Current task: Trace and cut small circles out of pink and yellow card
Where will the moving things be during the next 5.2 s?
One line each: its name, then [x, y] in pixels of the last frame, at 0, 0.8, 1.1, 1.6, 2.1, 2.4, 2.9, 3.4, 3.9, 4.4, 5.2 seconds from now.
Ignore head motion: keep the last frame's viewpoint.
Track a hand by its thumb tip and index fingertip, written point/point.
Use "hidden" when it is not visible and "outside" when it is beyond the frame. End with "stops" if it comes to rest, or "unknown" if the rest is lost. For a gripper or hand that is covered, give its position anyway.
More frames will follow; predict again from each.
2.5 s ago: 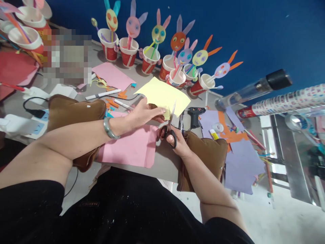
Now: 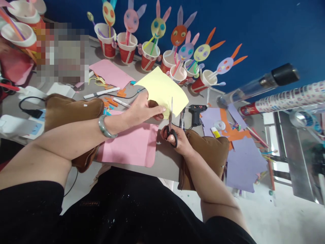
yellow card sheet: [163, 90] [167, 91] [167, 91] [167, 94] [170, 100] [173, 105] [175, 106] [177, 111] stops
left hand: [170, 109]/[164, 108] [166, 109]/[157, 98] [164, 108]/[154, 97] [165, 110]/[156, 99] [164, 108]/[156, 97] [163, 106]/[159, 96] [166, 115]/[162, 101] [164, 112]/[164, 99] [163, 111]/[164, 100] [163, 110]/[164, 98] [163, 109]/[164, 97]

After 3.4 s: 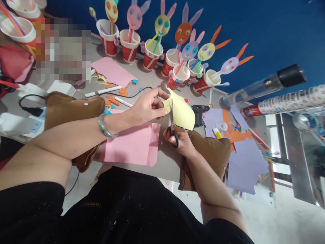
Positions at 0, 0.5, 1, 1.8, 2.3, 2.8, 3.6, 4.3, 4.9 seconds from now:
yellow card sheet: [180, 111] [180, 112] [180, 112] [180, 114] [180, 114] [181, 114] [181, 116] [162, 109] [171, 105]
left hand: [167, 113]/[168, 99] [165, 112]/[167, 100] [166, 110]/[168, 98] [166, 110]/[167, 96] [166, 109]/[167, 96] [166, 108]/[167, 95] [168, 104]/[162, 102] [162, 102]/[160, 100] [163, 101]/[160, 98]

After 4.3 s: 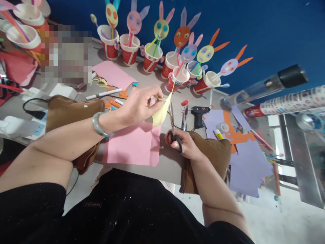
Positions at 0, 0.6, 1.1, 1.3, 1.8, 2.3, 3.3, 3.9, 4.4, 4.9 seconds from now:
yellow card sheet: [162, 111] [170, 107] [172, 112] [173, 112] [170, 114] [161, 110] [165, 102] [176, 108] [176, 112] [173, 109]
left hand: [162, 104]/[160, 102] [163, 103]/[159, 101] [164, 108]/[161, 106] [165, 108]/[161, 106] [162, 108]/[162, 107] [160, 103]/[158, 102] [162, 98]/[160, 96] [165, 102]/[162, 105] [166, 106]/[164, 108] [163, 106]/[162, 109]
right hand: [171, 145]/[172, 144] [168, 145]/[169, 144] [172, 145]/[170, 145] [171, 145]/[170, 145] [173, 143]/[170, 146] [171, 145]/[170, 146] [175, 143]/[176, 144] [178, 146]/[175, 147] [177, 145]/[173, 147] [177, 142]/[170, 146]

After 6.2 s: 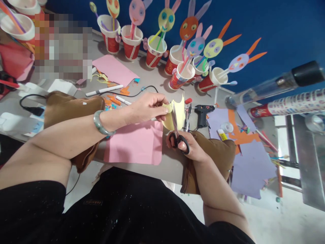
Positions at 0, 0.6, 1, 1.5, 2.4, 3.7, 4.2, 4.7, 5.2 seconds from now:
yellow card sheet: [177, 115] [178, 114] [178, 114] [179, 114] [182, 115] [188, 121] [190, 119] [195, 119] [188, 123]
left hand: [169, 111]/[166, 111] [170, 111]/[167, 114] [168, 112]/[167, 114] [169, 111]/[167, 114] [167, 112]/[167, 113] [167, 111]/[165, 112] [174, 116]/[168, 105] [182, 115]/[164, 103] [182, 107]/[168, 110]
right hand: [180, 145]/[176, 147] [179, 146]/[176, 147] [178, 145]/[176, 146] [179, 146]/[178, 147] [178, 148]/[177, 147] [177, 148]/[178, 147] [177, 147]/[178, 146] [178, 145]/[177, 145] [173, 146]/[175, 146]

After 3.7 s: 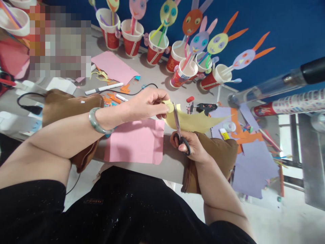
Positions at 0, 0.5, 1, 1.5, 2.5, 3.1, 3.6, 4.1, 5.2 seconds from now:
yellow card sheet: [190, 121] [193, 118] [198, 118] [190, 123] [188, 125] [187, 124] [185, 124] stops
left hand: [168, 110]/[167, 111] [176, 115]/[169, 103] [184, 115]/[166, 102] [184, 106]/[170, 109] [175, 110]/[167, 113] [174, 110]/[164, 112] [173, 109]/[164, 111] [171, 112]/[164, 114] [172, 113]/[165, 116]

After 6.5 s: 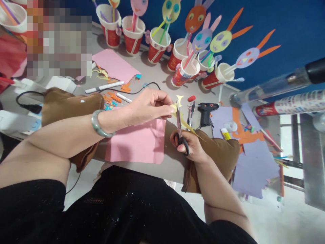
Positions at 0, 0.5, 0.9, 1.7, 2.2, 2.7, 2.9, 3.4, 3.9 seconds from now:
yellow card sheet: [185, 125] [185, 125] [185, 125] [186, 126] [186, 125] [185, 117] stops

